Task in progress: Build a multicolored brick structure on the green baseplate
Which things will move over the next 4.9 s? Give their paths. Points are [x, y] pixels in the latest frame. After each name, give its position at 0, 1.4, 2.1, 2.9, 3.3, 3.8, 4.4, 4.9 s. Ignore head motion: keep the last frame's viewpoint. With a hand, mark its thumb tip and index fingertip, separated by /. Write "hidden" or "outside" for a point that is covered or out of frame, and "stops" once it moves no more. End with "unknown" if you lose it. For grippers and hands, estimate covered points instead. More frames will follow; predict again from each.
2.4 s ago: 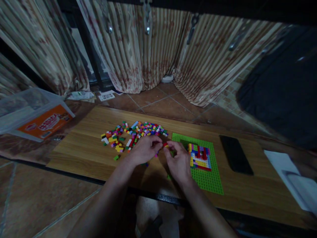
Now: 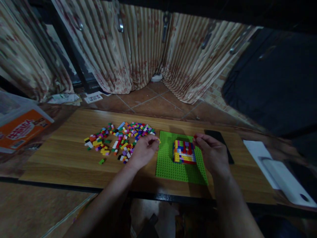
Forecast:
small red brick: [195, 137] [184, 145] [184, 145] [186, 147] hidden hidden hidden hidden
small yellow brick: [159, 141] [163, 141] [162, 141] [163, 141] [165, 143] [169, 146] [168, 146] [190, 142]
left hand: [159, 142]/[160, 144] [162, 141]/[164, 143] [162, 142]/[163, 143] [162, 143]/[164, 144] [164, 144]/[166, 146] [170, 147]/[171, 147] [170, 146]/[170, 151] [145, 138]/[148, 138]
right hand: [196, 139]/[197, 136] [189, 146]/[184, 146] [189, 146]/[183, 148] [190, 142]/[190, 140] [187, 143]/[187, 142] [179, 148]/[176, 143] [169, 149]/[167, 147] [192, 143]/[190, 143]

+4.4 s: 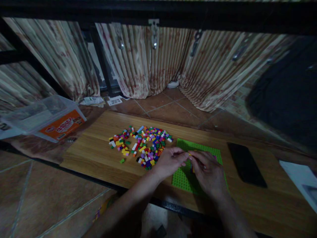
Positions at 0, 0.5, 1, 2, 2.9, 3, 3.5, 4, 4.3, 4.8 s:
small yellow brick: [189, 155] [213, 153] [208, 160] [207, 159] [210, 160] [210, 160] [210, 160] [210, 160] hidden hidden
small green brick: hidden hidden hidden hidden hidden hidden [194, 158] [220, 157] [210, 162] [209, 161]
left hand: [191, 155]/[190, 160] [164, 143]/[167, 143] [168, 145]/[171, 145] [156, 138]/[158, 138] [165, 141]/[167, 140] [172, 144]/[174, 143] [195, 160]/[193, 159] [191, 152]/[191, 156] [192, 153]/[190, 156] [189, 152]/[187, 156]
right hand: [190, 158]/[187, 155] [215, 155]/[213, 154] [212, 160]/[208, 160] [209, 158]/[209, 157] [222, 152]/[218, 153] [214, 153]/[211, 153] [196, 162]/[191, 157] [223, 160]/[222, 157] [212, 164]/[211, 161] [212, 163]/[210, 161]

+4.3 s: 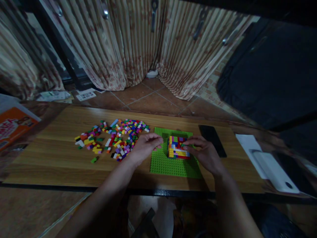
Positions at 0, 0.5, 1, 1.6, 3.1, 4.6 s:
small purple brick: hidden hidden hidden hidden [137, 152] [182, 146]
left hand: [165, 140]/[164, 144] [163, 140]/[162, 143] [163, 140]/[162, 144] [163, 140]/[161, 144] [128, 123]/[129, 126] [142, 127]/[141, 129]
right hand: [184, 147]/[183, 145] [184, 146]/[183, 144] [184, 147]/[183, 145] [183, 145]/[183, 143] [140, 151]/[134, 150] [184, 147]/[181, 145]

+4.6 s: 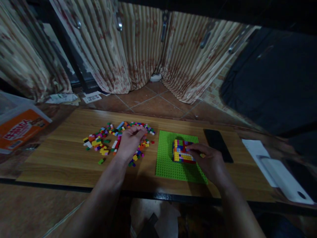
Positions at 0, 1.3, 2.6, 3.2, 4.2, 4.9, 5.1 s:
small orange brick: hidden hidden hidden [145, 145] [143, 147] [156, 143] [158, 142]
left hand: [148, 130]/[148, 132] [148, 129]/[148, 132] [136, 126]/[135, 129] [131, 126]/[132, 130] [135, 131]/[136, 134] [155, 144]/[158, 145] [158, 144]/[161, 145]
right hand: [190, 151]/[187, 149] [189, 152]/[185, 152] [187, 149]/[193, 153] [147, 151]/[141, 150] [142, 149]/[142, 147] [157, 145]/[155, 142] [159, 144]/[157, 142]

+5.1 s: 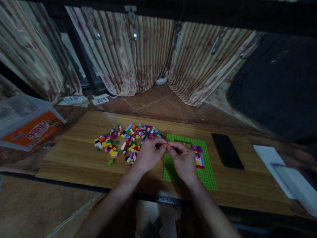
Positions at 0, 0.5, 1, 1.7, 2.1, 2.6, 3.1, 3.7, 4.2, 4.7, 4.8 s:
small orange brick: [166, 145] [177, 141] [210, 148] [202, 153] [204, 153] [203, 152] [202, 153] hidden hidden hidden hidden
tiny yellow brick: hidden hidden hidden hidden hidden hidden hidden hidden [155, 148] [162, 150] [164, 150]
left hand: [166, 146]/[169, 148] [162, 146]/[165, 147] [153, 150]/[156, 150] [155, 145]/[159, 146] [154, 145]/[157, 146] [154, 144]/[157, 146] [155, 145]/[157, 146] [151, 142]/[155, 143] [150, 144]/[153, 143] [153, 148]/[154, 149] [154, 148]/[154, 148]
right hand: [168, 147]/[165, 144] [176, 144]/[175, 137] [210, 149]/[211, 147] [201, 154]/[202, 152] [202, 156]/[203, 151] [202, 152]/[202, 151] [200, 152]/[202, 151] [217, 142]/[214, 148] [188, 148]/[185, 149] [183, 149]/[180, 150] [182, 149]/[180, 150]

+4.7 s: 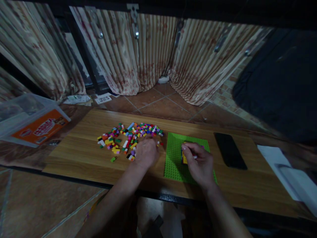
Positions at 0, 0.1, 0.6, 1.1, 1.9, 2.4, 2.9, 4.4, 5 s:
tiny yellow brick: [164, 148] [165, 149] [173, 151] [178, 151] [204, 155] [204, 155] [204, 156] hidden hidden
left hand: [155, 147]/[155, 147] [155, 146]/[156, 146] [172, 150]/[174, 153] [176, 147]/[179, 147] [170, 145]/[172, 146] [170, 146]/[171, 146] [171, 146]/[172, 147] [149, 134]/[151, 128] [160, 139]/[164, 138]
right hand: [184, 147]/[181, 149] [183, 147]/[181, 149] [180, 151]/[177, 145] [181, 152]/[178, 152] [204, 155]/[204, 155] [204, 154]/[205, 155] [204, 154]/[205, 155] [206, 147]/[204, 151] [203, 146]/[202, 148]

